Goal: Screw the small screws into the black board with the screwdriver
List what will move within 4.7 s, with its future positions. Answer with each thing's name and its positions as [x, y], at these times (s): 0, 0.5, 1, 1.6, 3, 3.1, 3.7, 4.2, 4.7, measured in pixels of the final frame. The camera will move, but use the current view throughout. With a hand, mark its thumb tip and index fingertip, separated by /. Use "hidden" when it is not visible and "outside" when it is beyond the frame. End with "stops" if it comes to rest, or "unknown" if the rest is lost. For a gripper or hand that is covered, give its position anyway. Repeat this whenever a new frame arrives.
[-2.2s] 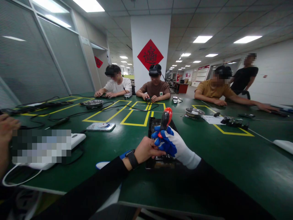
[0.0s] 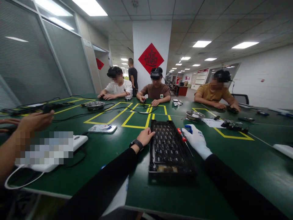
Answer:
left hand: [154, 132]/[150, 135] [157, 132]/[153, 132] [162, 134]/[161, 139] [163, 136]/[163, 139] [163, 136]/[162, 139] [163, 136]/[162, 139] [163, 137]/[163, 140] [164, 139]/[164, 140] [163, 140]/[163, 141]
right hand: [184, 130]/[185, 129] [164, 140]/[165, 139] [166, 137]/[164, 135] [166, 138]/[165, 135] [170, 135]/[170, 137] [170, 134]/[169, 137] [168, 137]/[167, 138] [168, 138]/[170, 142] [168, 140]/[170, 142]

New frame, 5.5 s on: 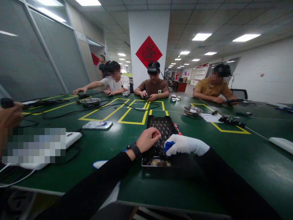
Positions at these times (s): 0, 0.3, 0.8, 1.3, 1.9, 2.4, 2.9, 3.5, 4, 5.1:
red and black screwdriver: [179, 133] [179, 133] [179, 133] [179, 133] [179, 130] [179, 127] [178, 128] [183, 126] [193, 125] hidden
left hand: [160, 136]/[160, 137] [160, 136]/[159, 137] [160, 136]/[159, 137] [160, 136]/[160, 137] [159, 136]/[158, 138] [159, 135]/[158, 137] [160, 135]/[159, 137] [160, 143]/[162, 140] [162, 144]/[161, 141] [163, 144]/[161, 141]
right hand: [169, 156]/[169, 155] [168, 156]/[168, 156] [167, 155]/[169, 155] [165, 150]/[167, 149] [176, 131]/[181, 132] [180, 120]/[178, 121] [177, 123]/[176, 124] [185, 122]/[184, 122] [191, 119]/[188, 122] [176, 125]/[174, 126]

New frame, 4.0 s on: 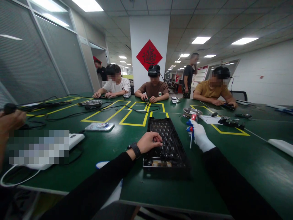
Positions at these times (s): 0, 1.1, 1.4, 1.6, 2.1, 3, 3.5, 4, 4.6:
red and black screwdriver: [193, 127] hidden hidden hidden hidden [179, 134] stops
left hand: [163, 145]/[162, 142] [163, 145]/[162, 143] [164, 144]/[160, 144] [164, 144]/[158, 144] [163, 141]/[158, 143] [161, 139]/[160, 140] [162, 139]/[161, 141] [161, 135]/[161, 141] [164, 141]/[165, 154]
right hand: [190, 121]/[188, 124] [176, 127]/[174, 128] [176, 129]/[175, 132] [177, 128]/[178, 133] [172, 131]/[174, 133] [164, 137]/[166, 139] [167, 140]/[169, 143] [168, 158]/[169, 159] [167, 158]/[166, 157]

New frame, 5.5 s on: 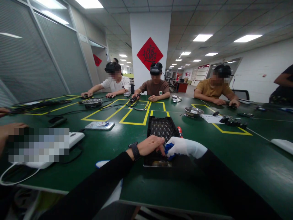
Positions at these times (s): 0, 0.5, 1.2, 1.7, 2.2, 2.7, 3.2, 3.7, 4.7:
red and black screwdriver: [181, 134] [181, 134] [181, 134] [184, 141] [183, 138] hidden hidden hidden [180, 133]
left hand: [164, 138]/[166, 155] [168, 145]/[164, 151] [163, 138]/[160, 141] [162, 137]/[159, 139] [161, 136]/[159, 139] stops
right hand: [168, 156]/[167, 156] [169, 149]/[167, 150] [178, 125]/[179, 127] [178, 126]/[177, 127] [178, 124]/[178, 130] [167, 134]/[167, 131] [170, 130]/[167, 132] [169, 130]/[173, 134] [169, 133]/[166, 136]

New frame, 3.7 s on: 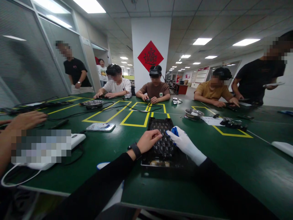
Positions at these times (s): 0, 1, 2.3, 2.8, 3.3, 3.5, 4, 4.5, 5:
left hand: [162, 136]/[160, 139] [162, 136]/[160, 139] [172, 142]/[167, 143] [173, 141]/[167, 142] [178, 149]/[172, 152] [166, 132]/[166, 137] [159, 140]/[158, 141] stops
right hand: [170, 132]/[174, 136] [170, 135]/[167, 138] [166, 119]/[164, 121] [166, 114]/[168, 116] [162, 114]/[162, 114] [166, 117]/[165, 118] [161, 143]/[163, 142] [162, 143]/[162, 142] [163, 139]/[162, 139]

